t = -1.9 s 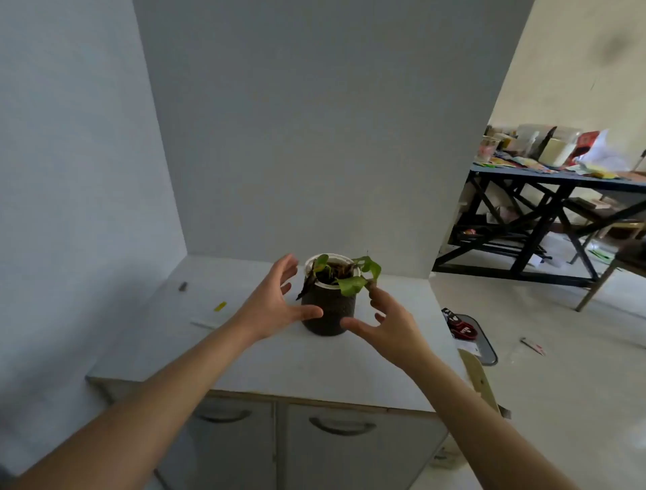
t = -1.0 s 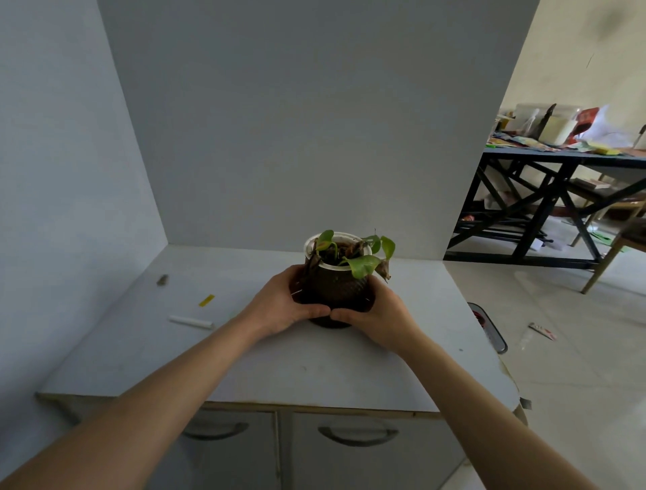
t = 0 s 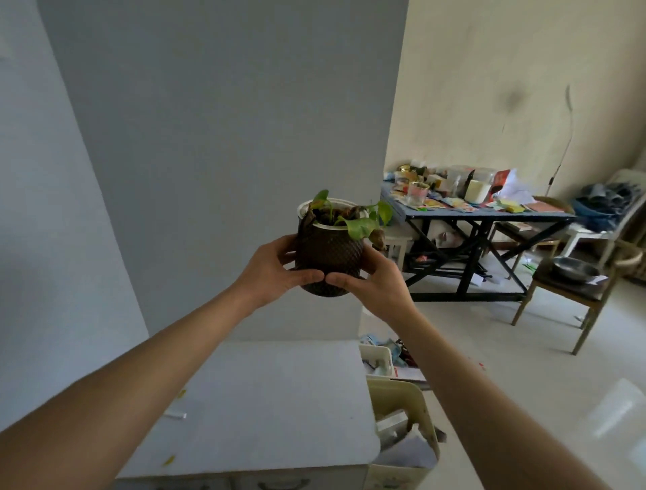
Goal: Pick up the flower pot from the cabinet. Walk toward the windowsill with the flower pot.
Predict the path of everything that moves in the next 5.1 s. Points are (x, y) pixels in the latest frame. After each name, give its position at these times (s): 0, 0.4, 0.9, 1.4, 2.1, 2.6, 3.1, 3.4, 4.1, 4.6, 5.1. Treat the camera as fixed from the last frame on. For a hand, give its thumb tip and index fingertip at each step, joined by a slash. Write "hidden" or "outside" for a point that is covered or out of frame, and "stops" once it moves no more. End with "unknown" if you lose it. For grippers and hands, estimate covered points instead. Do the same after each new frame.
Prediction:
dark flower pot with green plant: (330, 252) (424, 162) (613, 70) outside outside hidden outside outside outside outside outside
left hand: (319, 276)/(308, 241) (421, 186)/(390, 158) (600, 102)/(567, 76) outside unknown
right hand: (327, 275)/(346, 243) (428, 185)/(436, 161) (625, 92)/(630, 81) outside outside unknown

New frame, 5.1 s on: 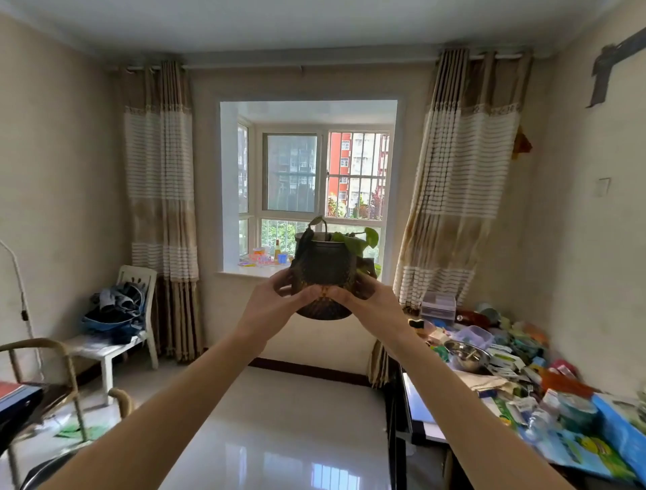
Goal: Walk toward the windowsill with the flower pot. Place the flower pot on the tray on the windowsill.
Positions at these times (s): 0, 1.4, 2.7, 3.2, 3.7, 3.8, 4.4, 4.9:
dark flower pot with green plant: (325, 277) (312, 232) (307, 220) (311, 217) (310, 214) (310, 214) (315, 215) (316, 217)
left hand: (321, 288)/(309, 267) (311, 236)/(305, 230) (306, 223)/(304, 219) (310, 219)/(308, 215) (309, 217)/(307, 214) (309, 216)/(308, 213) (314, 218)/(312, 214) (315, 219)/(314, 216)
right hand: (327, 285)/(335, 271) (312, 235)/(318, 230) (308, 224)/(311, 220) (312, 219)/(313, 216) (310, 217)/(312, 213) (311, 217)/(313, 213) (315, 217)/(318, 214) (318, 219)/(319, 216)

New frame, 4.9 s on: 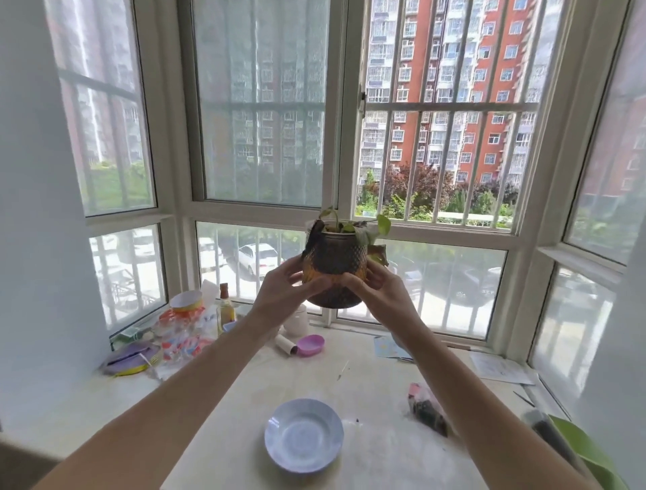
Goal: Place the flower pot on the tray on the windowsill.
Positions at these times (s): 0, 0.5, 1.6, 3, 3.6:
dark flower pot with green plant: (335, 266) (326, 303) (309, 390) (302, 428) (301, 428)
left hand: (330, 282)/(321, 260) (321, 318)/(311, 291) (304, 408)/(300, 379) (293, 447)/(294, 423) (292, 426)/(282, 391)
right hand: (343, 275)/(347, 257) (334, 311)/(339, 291) (317, 402)/(322, 379) (308, 440)/(313, 420) (313, 438)/(321, 412)

